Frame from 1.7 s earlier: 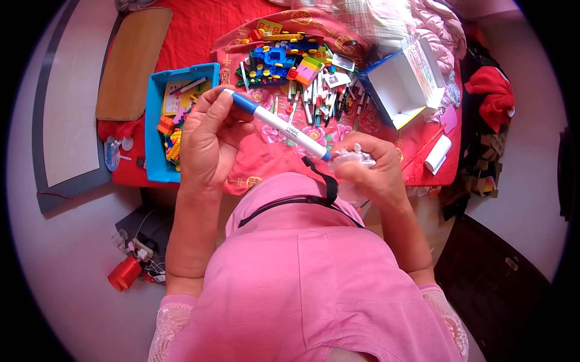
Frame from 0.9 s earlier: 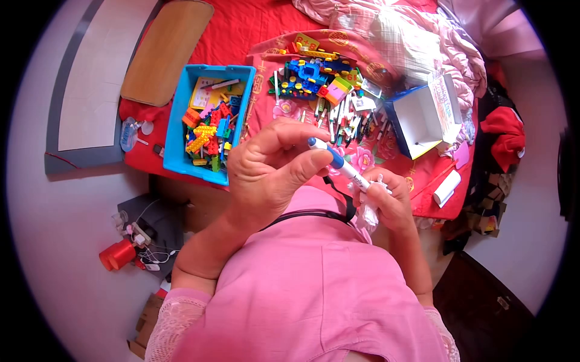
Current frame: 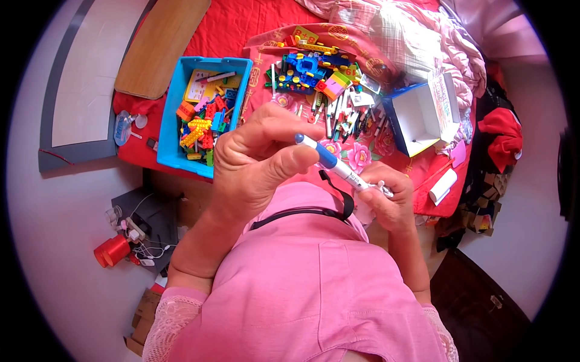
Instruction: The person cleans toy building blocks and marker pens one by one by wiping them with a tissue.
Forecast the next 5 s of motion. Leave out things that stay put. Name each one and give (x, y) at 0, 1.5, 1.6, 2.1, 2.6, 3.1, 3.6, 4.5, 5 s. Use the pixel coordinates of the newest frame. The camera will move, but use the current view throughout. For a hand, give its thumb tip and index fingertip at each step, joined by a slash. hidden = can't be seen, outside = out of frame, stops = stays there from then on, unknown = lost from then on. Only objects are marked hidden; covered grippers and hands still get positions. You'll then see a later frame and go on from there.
white marker with blue grip: (337, 166) (335, 184) (334, 183) (328, 168) (337, 188) (339, 191) (335, 165) (329, 152) (328, 149)
crumpled white tissue: (375, 196) (371, 231) (372, 232) (360, 213) (361, 219) (372, 235) (374, 225) (368, 185) (369, 188)
left hand: (309, 154)/(314, 128) (312, 181)/(320, 159) (307, 172)/(319, 151) (294, 155)/(308, 121) (319, 191)/(325, 166) (322, 191)/(332, 168) (300, 148)/(307, 118) (299, 135)/(306, 116) (292, 126)/(302, 109)
right hand: (358, 194)/(357, 184) (372, 200)/(355, 222) (372, 199)/(355, 222) (347, 205)/(346, 199) (352, 213)/(347, 208) (376, 199)/(364, 234) (374, 192)/(363, 217) (343, 184)/(352, 176) (348, 186)/(349, 181)

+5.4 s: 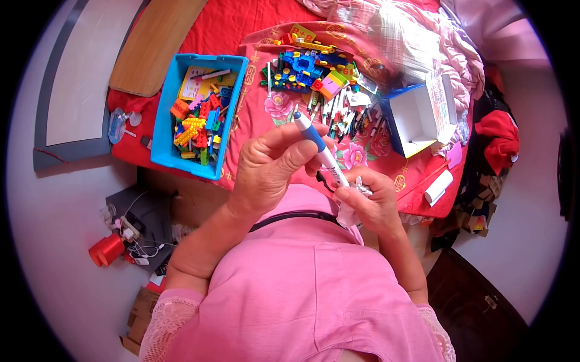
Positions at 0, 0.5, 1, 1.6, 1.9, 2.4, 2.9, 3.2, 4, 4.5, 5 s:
white marker with blue grip: (323, 151) (324, 166) (322, 168) (328, 173) (328, 166) (327, 165) (320, 144) (308, 139) (313, 160) (305, 146) (293, 151)
crumpled white tissue: (353, 201) (354, 204) (349, 215) (346, 220) (357, 199) (355, 199) (351, 197) (347, 151) (358, 131) (319, 177) (321, 182)
left hand: (305, 145)/(318, 124) (293, 146)/(306, 127) (298, 142)/(313, 124) (301, 146)/(320, 136) (301, 142)/(315, 128) (304, 139)/(318, 129) (320, 141)/(330, 130) (309, 126)/(321, 123) (317, 152)/(328, 150) (302, 140)/(316, 136) (306, 138)/(314, 134)
right hand: (337, 191)/(338, 187) (335, 197)/(339, 189) (339, 201)/(333, 198) (332, 214)/(337, 206) (333, 199)/(346, 191) (335, 198)/(342, 190) (342, 180)/(334, 182) (361, 146)/(359, 126) (355, 128)/(362, 117) (319, 172)/(322, 162) (321, 177)/(321, 168)

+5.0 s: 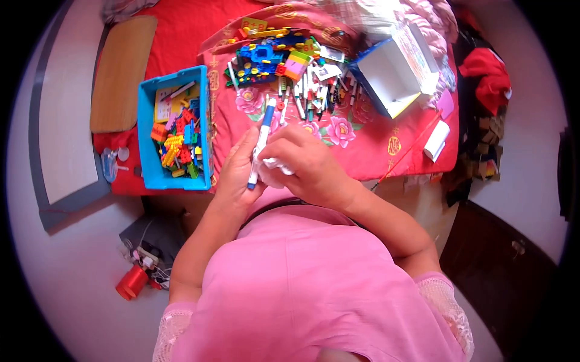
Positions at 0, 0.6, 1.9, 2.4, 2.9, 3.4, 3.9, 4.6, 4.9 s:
white marker with blue grip: (262, 143) (278, 151) (283, 152) (266, 148) (188, 132) (183, 105) stops
crumpled white tissue: (275, 169) (302, 149) (269, 140) (262, 135) (318, 155) (338, 155) (343, 170) (315, 122) (315, 137)
cream-colored pen: (266, 102) (266, 102) (266, 102) (266, 102) (266, 102) (266, 102) (267, 105) (291, 90) (309, 106)
left hand: (254, 128)/(265, 121) (284, 133)/(296, 137) (258, 131)/(271, 126) (235, 138)/(244, 137) (179, 126)/(182, 125) (262, 122)/(262, 122) (274, 115)/(271, 118) (280, 127)/(286, 123) (289, 151)/(284, 153)
right hand: (275, 164)/(268, 155) (301, 142)/(301, 132) (269, 138)/(264, 126) (259, 129)/(258, 121) (316, 150)/(320, 143) (337, 149)/(340, 147) (342, 162)/(343, 162) (323, 102)/(312, 87) (291, 147)/(301, 126)

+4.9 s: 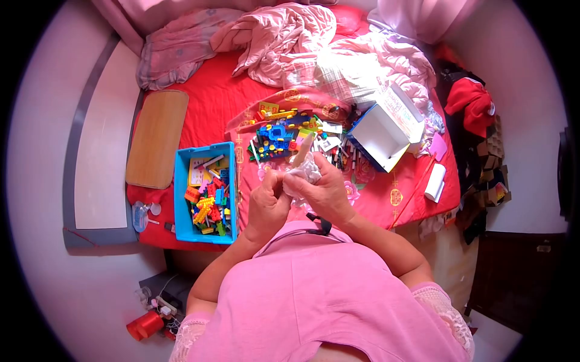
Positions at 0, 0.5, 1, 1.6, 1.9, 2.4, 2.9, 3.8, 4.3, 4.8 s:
crumpled white tissue: (304, 172) (343, 141) (326, 155) (349, 160) (319, 161) (315, 162) (342, 137) (313, 158) (324, 145) (320, 157)
cream-colored pen: (300, 157) (309, 166) (308, 175) (314, 189) (302, 179) (307, 162) (301, 164) (300, 169) (304, 176) (309, 155)
left hand: (292, 183)/(289, 184) (304, 187)/(308, 187) (309, 189)/(306, 184) (295, 201)/(315, 212) (301, 185)/(305, 186) (300, 181)/(303, 183) (298, 186)/(297, 182) (292, 182)/(302, 186) (289, 185)/(304, 195) (287, 183)/(293, 182)
right hand: (291, 176)/(296, 168) (353, 121)/(344, 116) (316, 147)/(317, 142) (359, 131)/(344, 134) (322, 150)/(312, 147) (300, 169)/(303, 159) (348, 116)/(340, 115) (305, 155)/(300, 148) (317, 143)/(308, 132) (306, 155)/(302, 150)

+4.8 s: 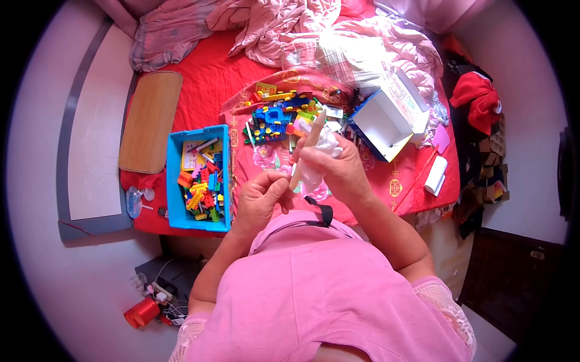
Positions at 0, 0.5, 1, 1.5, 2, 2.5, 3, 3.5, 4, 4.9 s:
crumpled white tissue: (320, 154) (312, 165) (301, 167) (309, 152) (316, 152) (323, 145) (310, 169) (298, 183) (321, 156) (331, 168)
cream-colored pen: (307, 149) (301, 151) (293, 183) (294, 165) (297, 177) (299, 171) (300, 165) (292, 173) (289, 161) (306, 165)
left hand: (281, 180)/(289, 178) (280, 169)/(290, 171) (285, 177)/(298, 181) (296, 184)/(295, 173) (287, 190)/(306, 188) (291, 184)/(303, 184) (284, 187)/(302, 193) (282, 177)/(293, 185) (289, 183)/(291, 168) (294, 199)/(300, 189)
right hand: (304, 152)/(300, 145) (293, 171)/(294, 161) (306, 159)/(304, 149) (295, 153)/(301, 131) (309, 144)/(303, 135) (308, 150)/(309, 138) (299, 175)/(295, 165) (299, 176)/(292, 168) (318, 153)/(315, 140) (323, 152)/(317, 145)

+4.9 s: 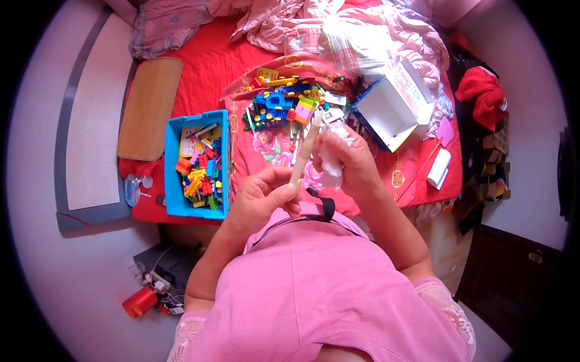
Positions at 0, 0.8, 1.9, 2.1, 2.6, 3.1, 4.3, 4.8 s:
crumpled white tissue: (333, 154) (329, 178) (334, 149) (333, 143) (328, 135) (329, 131) (312, 188) (312, 193)
cream-colored pen: (306, 149) (311, 169) (322, 137) (322, 130) (318, 124) (313, 127) (281, 143) (279, 150)
left hand: (293, 186)/(299, 175) (305, 186)/(302, 183) (313, 148)/(314, 135) (311, 142)/(314, 127) (306, 136)/(308, 121) (304, 135)/(303, 116) (284, 141)/(276, 129) (272, 144)/(278, 137)
right hand: (326, 136)/(319, 128) (319, 168)/(312, 166) (327, 139)/(316, 130) (326, 133)/(315, 124) (319, 131)/(313, 120) (314, 132)/(310, 119) (306, 176)/(307, 179) (311, 172)/(305, 182)

